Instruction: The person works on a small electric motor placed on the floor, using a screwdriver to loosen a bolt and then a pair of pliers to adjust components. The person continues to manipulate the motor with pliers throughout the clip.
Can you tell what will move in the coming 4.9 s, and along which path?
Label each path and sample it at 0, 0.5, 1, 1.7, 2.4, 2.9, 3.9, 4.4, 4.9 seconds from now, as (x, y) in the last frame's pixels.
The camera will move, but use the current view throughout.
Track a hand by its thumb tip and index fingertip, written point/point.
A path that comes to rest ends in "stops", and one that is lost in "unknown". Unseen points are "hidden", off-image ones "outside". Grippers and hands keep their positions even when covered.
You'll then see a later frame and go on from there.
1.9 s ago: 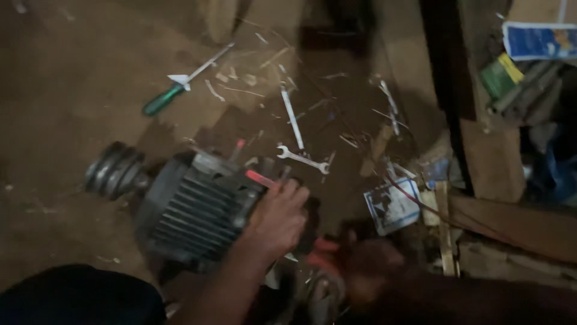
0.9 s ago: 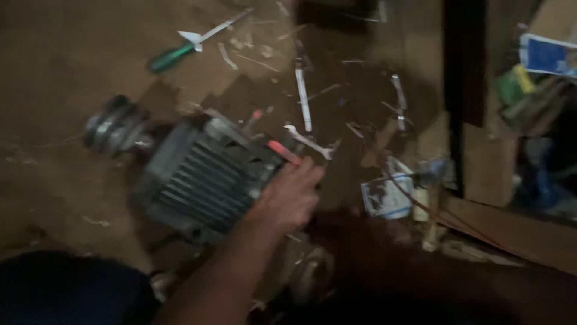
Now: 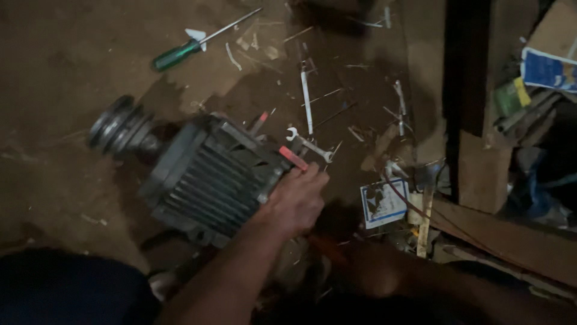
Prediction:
red-handled pliers: (325, 246) (348, 216) (370, 220) (372, 177) (401, 196) (391, 187) (382, 151) (320, 244) (288, 229)
grey electric motor with pulley: (215, 179) (205, 183) (202, 181) (199, 179) (187, 169) (191, 174) (189, 174) (196, 174) (198, 169)
left hand: (313, 211)/(310, 209) (307, 218)/(306, 211) (291, 203)/(296, 194) (277, 217)/(303, 176) (268, 200)/(265, 185) (275, 201)/(276, 180) (270, 203)/(262, 195) (274, 204)/(273, 200) (277, 200)/(278, 195)
right hand: (332, 272)/(315, 241) (369, 256)/(354, 227) (402, 267)/(383, 240) (413, 226)/(387, 203) (434, 241)/(400, 206) (424, 233)/(396, 211) (419, 202)/(406, 170) (325, 258)/(333, 231) (296, 246)/(305, 224)

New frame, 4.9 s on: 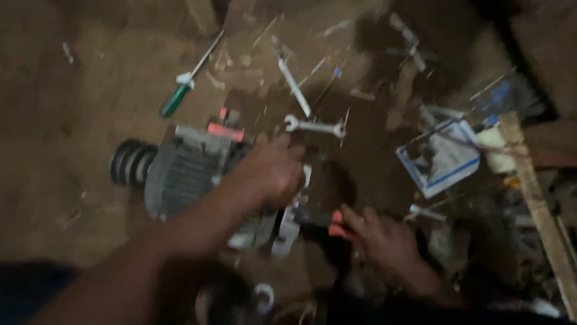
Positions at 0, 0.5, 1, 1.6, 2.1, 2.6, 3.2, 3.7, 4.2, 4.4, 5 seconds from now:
red-handled pliers: (335, 224) (337, 225) (340, 224) (353, 226) (360, 221) (366, 222) (347, 232) (348, 226) (345, 226) (349, 233) (355, 229)
grey electric motor with pulley: (202, 182) (205, 183) (199, 184) (202, 184) (203, 183) (203, 185) (206, 185) (212, 182) (212, 187) (213, 188) (225, 187)
left hand: (292, 192)/(295, 187) (293, 192)/(295, 184) (303, 180)/(299, 174) (298, 218)/(289, 214) (298, 196)/(298, 188) (283, 206)/(281, 204) (279, 208)/(292, 196) (285, 212)/(295, 196) (288, 215)/(299, 194) (288, 216)/(299, 194) (298, 222)/(305, 198)
right hand: (353, 241)/(351, 212) (345, 235)/(350, 210) (355, 246)/(350, 214) (360, 254)/(362, 212) (362, 250)/(368, 211) (367, 248)/(366, 223) (374, 254)/(351, 232) (382, 243)/(350, 225) (373, 242)/(355, 218) (370, 248)/(357, 226) (374, 236)/(374, 217)

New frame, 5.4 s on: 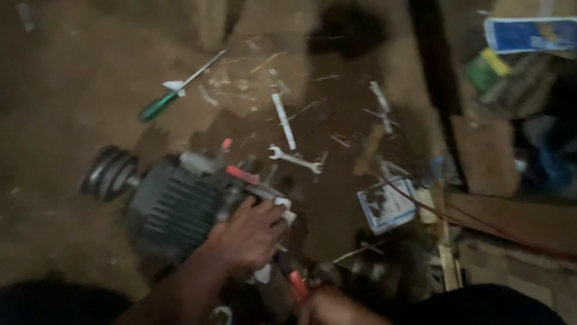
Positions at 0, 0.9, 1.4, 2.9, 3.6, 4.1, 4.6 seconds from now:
red-handled pliers: (294, 278) (290, 292) (289, 296) (269, 278) (248, 313) (274, 287) (280, 283)
grey electric motor with pulley: (189, 213) (196, 207) (214, 212) stops
left hand: (272, 248)/(281, 226) (272, 248)/(283, 222) (257, 322)/(261, 315) (280, 262)/(257, 285) (256, 280)/(269, 309) (289, 275)/(306, 305) (293, 305)/outside
right hand: (309, 289)/(313, 279) (298, 306)/(295, 280) (276, 294)/(263, 288) (253, 274)/(234, 322) (246, 307)/outside (260, 302)/(252, 324) (255, 297)/(250, 302)

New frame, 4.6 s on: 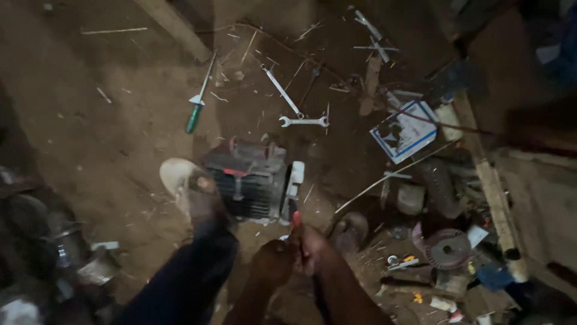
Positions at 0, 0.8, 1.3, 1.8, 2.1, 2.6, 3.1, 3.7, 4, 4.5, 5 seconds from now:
red-handled pliers: (297, 219) (295, 215) (292, 220) (300, 220) (298, 221) (298, 209) (297, 209) (301, 218) (299, 221) (362, 256) (334, 247)
left hand: (303, 234)/(299, 249) (309, 204)/(316, 219) (308, 212)/(316, 226) (315, 231)/(306, 236) (327, 227)/(318, 222) (320, 201)/(308, 203) (291, 145)/(280, 142) (309, 157)/(293, 142) (328, 242)/(319, 227) (295, 232)/(290, 216) (292, 238)/(281, 229)
right hand: (283, 231)/(278, 235) (281, 231)/(284, 236) (287, 247)/(292, 254) (291, 240)/(298, 243) (291, 240)/(297, 240) (288, 240)/(292, 237) (287, 242)/(290, 234) (298, 246)/(299, 233) (304, 254)/(304, 238) (334, 275)/(341, 250) (331, 248)/(324, 239)

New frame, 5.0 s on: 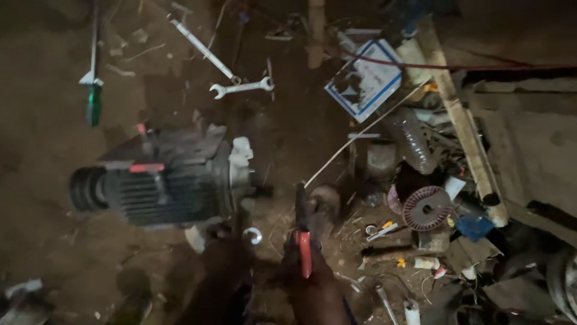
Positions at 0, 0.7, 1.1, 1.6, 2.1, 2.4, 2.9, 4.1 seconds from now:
red-handled pliers: (304, 238) (306, 233) (309, 230) (298, 230) (307, 158) (305, 156) (308, 196) (278, 182)
left hand: (256, 233)/(242, 225) (251, 203)/(262, 200) (247, 175)/(251, 162) (257, 240)/(255, 228) (262, 230)/(259, 224) (266, 184)/(263, 183) (266, 222)/(255, 209) (263, 187)/(261, 191)
right hand: (300, 241)/(290, 230) (292, 227)/(283, 218) (295, 230)/(284, 218) (281, 237)/(278, 223) (295, 188)/(274, 154) (305, 187)/(292, 170) (313, 225)/(294, 194) (270, 196)/(277, 195)

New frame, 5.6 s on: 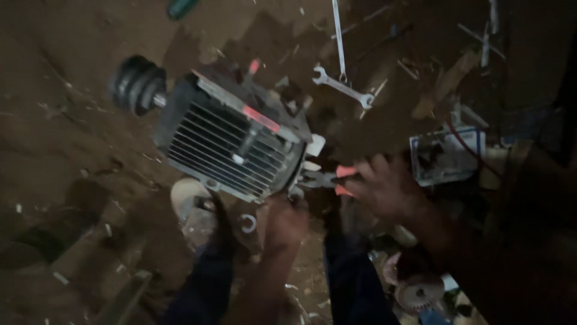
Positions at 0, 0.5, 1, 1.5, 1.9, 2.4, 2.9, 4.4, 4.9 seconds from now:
red-handled pliers: (341, 181) (324, 213) (327, 210) (342, 192) (326, 216) (345, 186) (334, 209) (334, 210) (330, 230)
left hand: (306, 184)/(294, 188) (308, 183)/(299, 192) (313, 180)/(303, 186) (305, 188)/(290, 196) (303, 195)/(296, 203) (309, 184)/(306, 194) (315, 182)/(309, 194) (315, 205)/(304, 195) (301, 191)/(287, 187)
right hand: (351, 212)/(336, 188) (326, 231)/(329, 194) (329, 225)/(331, 188) (341, 212)/(334, 186) (335, 234)/(335, 197) (346, 211)/(338, 187) (339, 232)/(340, 192) (350, 243)/(324, 196) (331, 246)/(310, 238)

